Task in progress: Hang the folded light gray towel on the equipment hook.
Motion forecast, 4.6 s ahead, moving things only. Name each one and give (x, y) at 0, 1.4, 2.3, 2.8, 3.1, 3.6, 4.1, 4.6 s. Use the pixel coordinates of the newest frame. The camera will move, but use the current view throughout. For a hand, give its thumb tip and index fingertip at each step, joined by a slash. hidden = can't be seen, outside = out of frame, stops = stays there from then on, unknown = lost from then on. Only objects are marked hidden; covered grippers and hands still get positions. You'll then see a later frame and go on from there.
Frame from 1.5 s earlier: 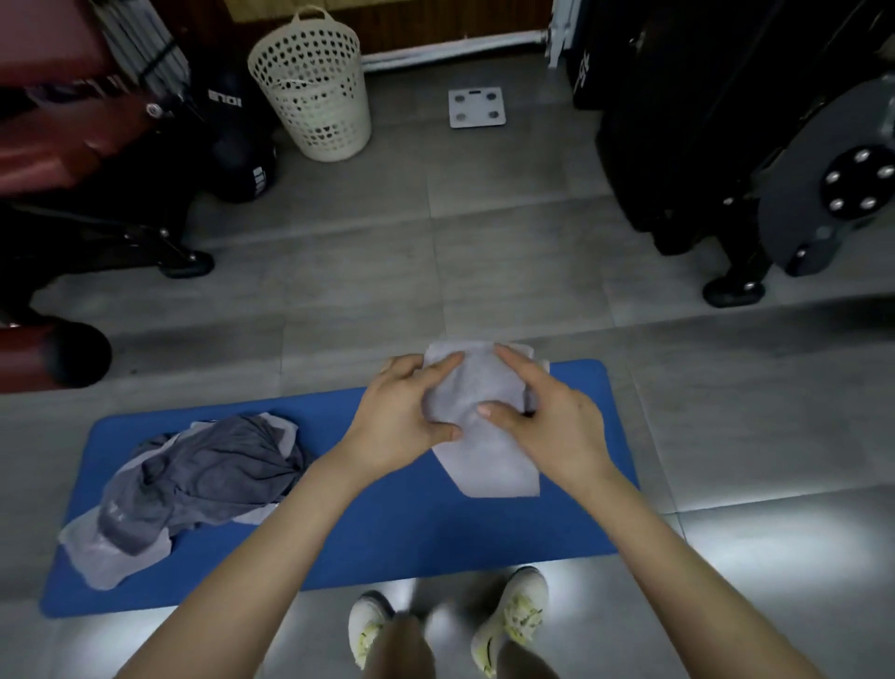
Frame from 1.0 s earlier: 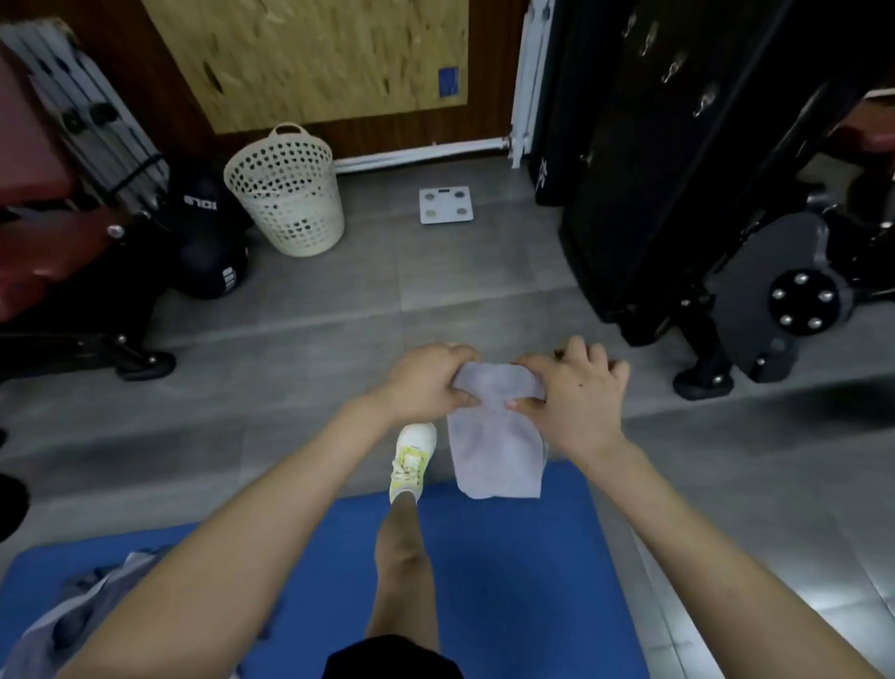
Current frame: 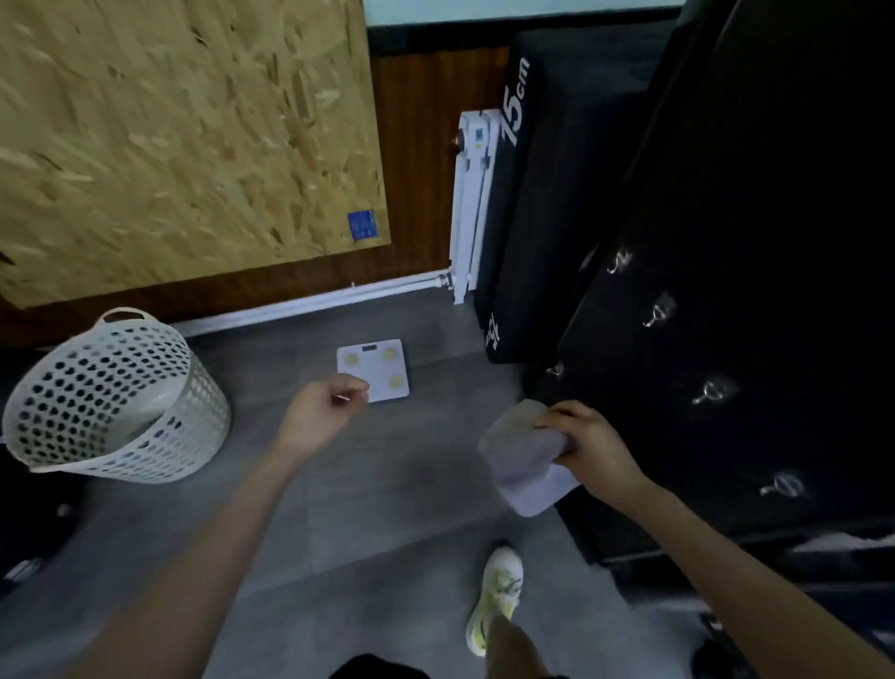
folded light gray towel: (527, 458) (525, 343) (536, 361) (535, 366) (537, 366) (540, 363) (541, 371) (537, 377)
left hand: (364, 396)/(370, 392) (518, 358)/(517, 354) (534, 366)/(523, 372) (536, 373)/(524, 377) (535, 374)/(516, 374) (542, 371)/(542, 366) (549, 378)/(545, 366) (549, 377)/(545, 368)
right hand: (559, 456)/(533, 428) (543, 362)/(551, 352) (547, 388)/(551, 364) (549, 388)/(550, 370) (545, 388)/(550, 374) (542, 384)/(553, 373) (549, 396)/(552, 379) (546, 393)/(545, 383)

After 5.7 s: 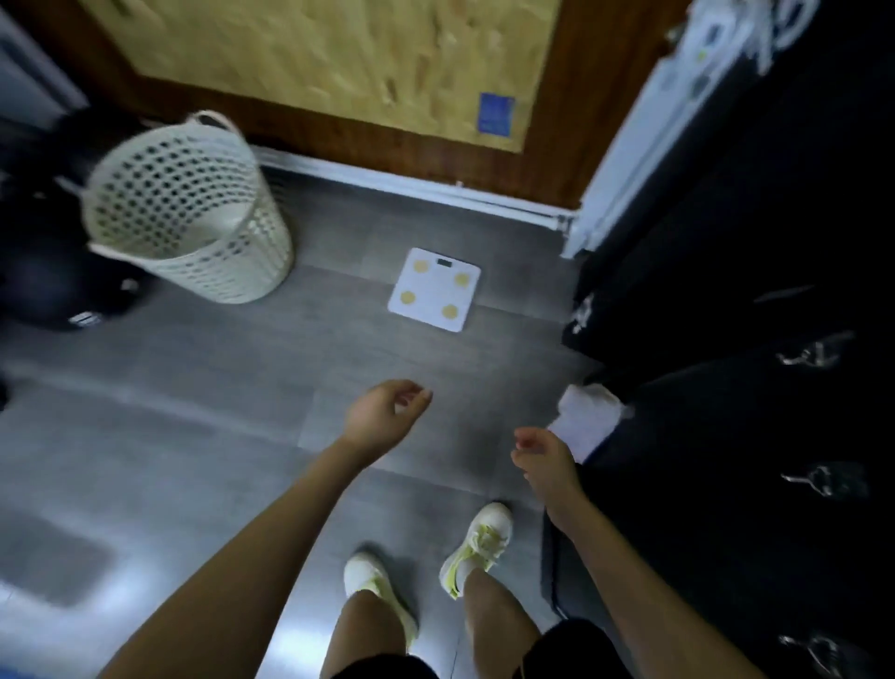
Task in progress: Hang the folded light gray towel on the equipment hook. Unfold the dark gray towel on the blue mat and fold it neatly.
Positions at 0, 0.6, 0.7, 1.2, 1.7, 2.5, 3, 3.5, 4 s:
left hand: (430, 391)/(425, 396) outside outside outside unknown
right hand: (514, 457)/(514, 438) outside outside outside outside outside outside outside outside

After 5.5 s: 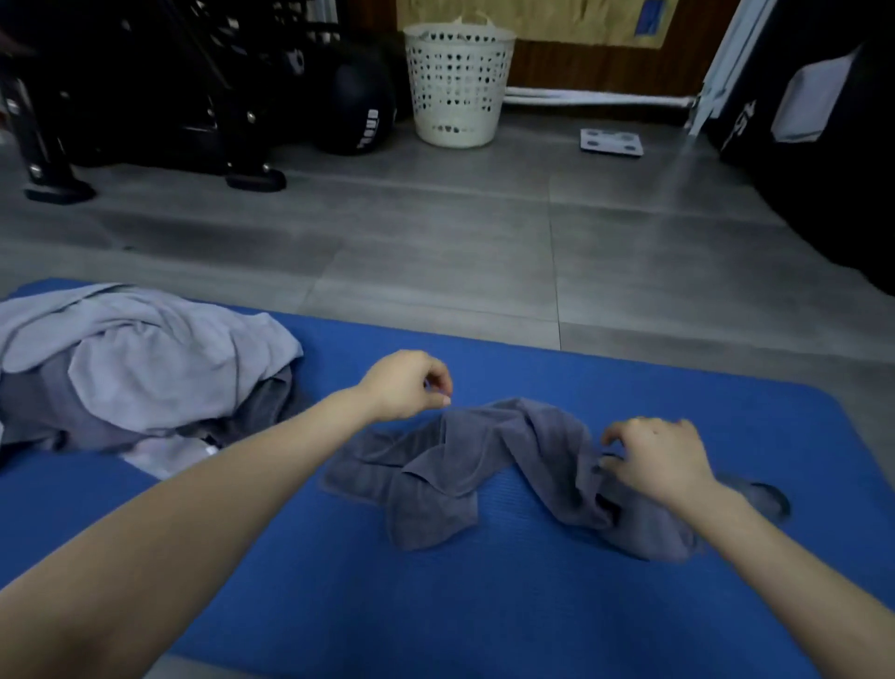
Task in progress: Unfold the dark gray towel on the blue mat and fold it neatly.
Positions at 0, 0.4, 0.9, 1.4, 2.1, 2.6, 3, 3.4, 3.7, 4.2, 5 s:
dark gray towel with logo: (538, 462) (547, 473) (536, 473) (476, 416) (503, 472) (510, 474) (513, 458) (595, 405) (518, 407) (496, 409) (508, 418)
left hand: (447, 399)/(445, 394) (404, 472)/(390, 473) (415, 456)/(412, 455) (369, 239)/(361, 247) (499, 510)/(501, 495) (541, 556)/(533, 552) (554, 471)/(545, 469) (670, 299)/(663, 294) (620, 350)/(619, 337) (537, 488)/(543, 458) (601, 504)/(602, 501)
right hand: (595, 441)/(599, 433) (489, 500)/(495, 469) (463, 481)/(467, 482) (462, 292)/(459, 291) (634, 605)/(635, 561) (633, 487)/(612, 455) (685, 491)/(692, 491) (874, 357)/(890, 366) (771, 403)/(796, 383) (703, 558)/(722, 532) (808, 469)/(812, 468)

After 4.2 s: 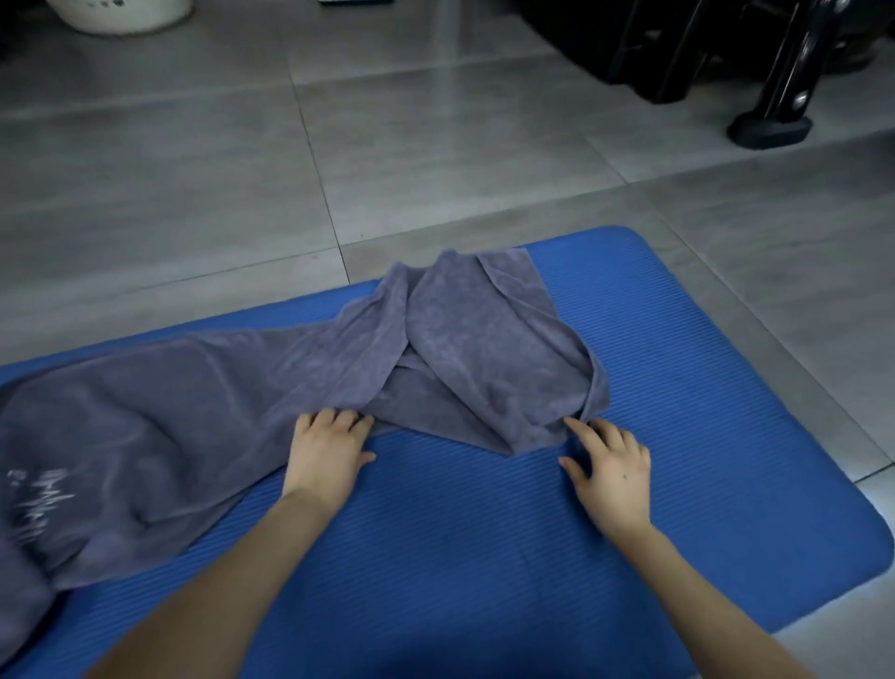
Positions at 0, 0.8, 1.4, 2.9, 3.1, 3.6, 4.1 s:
dark gray towel with logo: (294, 392) (290, 421) (303, 445) (472, 465) (484, 465) (482, 475) (400, 556)
left hand: (364, 479)/(359, 438) (421, 489)/(423, 484) (401, 525)/(401, 525) (481, 601)/(483, 602) outside/(302, 660) outside/(224, 638) outside
right hand: (558, 465)/(569, 428) (627, 336)/(630, 330) (622, 425)/(643, 420) (634, 490)/(628, 475) (454, 597)/(454, 578) (443, 574)/(447, 577) outside

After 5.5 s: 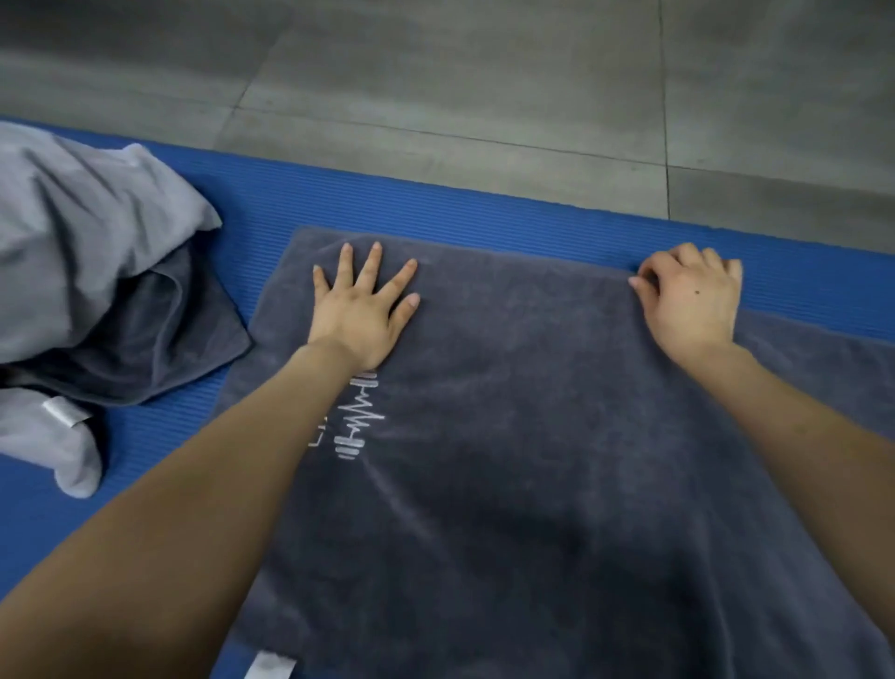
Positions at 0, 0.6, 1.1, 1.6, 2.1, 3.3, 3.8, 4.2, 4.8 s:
dark gray towel with logo: (615, 490) (700, 549) (700, 549) (683, 492) (660, 477) outside (841, 598) stops
left hand: (415, 294)/(411, 256) (631, 563)/(623, 550) (847, 571)/(852, 522) (880, 481)/(827, 417) (853, 482)/(816, 421) outside outside outside/(834, 572) (214, 405)/(203, 423)
right hand: (639, 271)/(655, 272) (806, 656)/(788, 630) outside outside outside outside outside outside (497, 378)/(493, 349)

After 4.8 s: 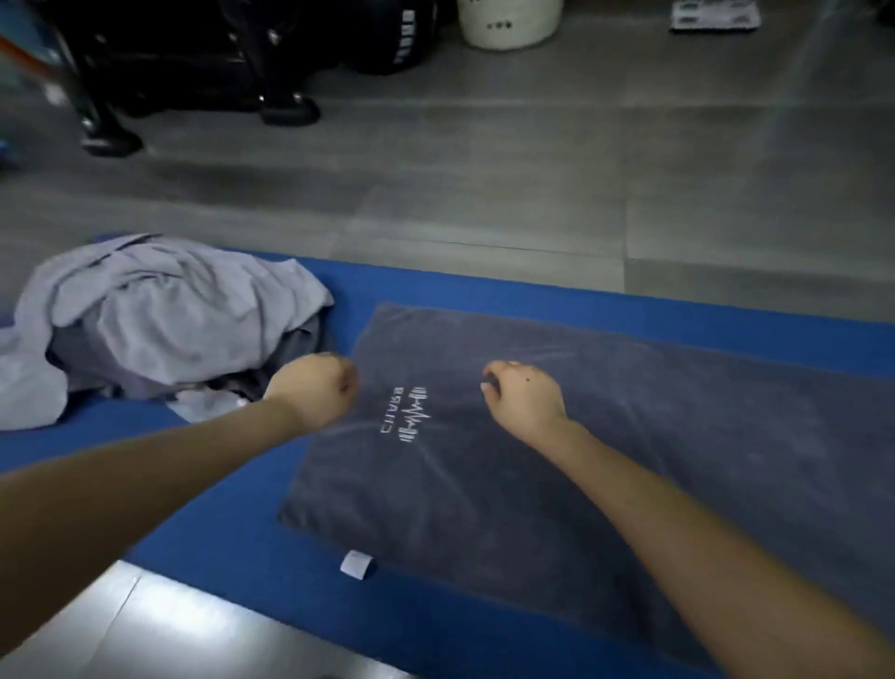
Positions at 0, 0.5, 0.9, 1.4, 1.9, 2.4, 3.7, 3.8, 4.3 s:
dark gray towel with logo: (671, 490) (671, 490) (529, 456) (545, 469) (681, 501) (781, 534) (746, 528) (754, 518) (748, 532)
left hand: (347, 378)/(340, 389) (292, 449)/(295, 451) (304, 457)/(294, 449) (301, 446)/(301, 449) (444, 422)/(446, 407) outside outside/(890, 417) outside outside
right hand: (486, 374)/(487, 362) (395, 317)/(400, 306) (385, 316)/(393, 286) (430, 296)/(430, 295) (664, 338)/(662, 358) outside outside outside outside

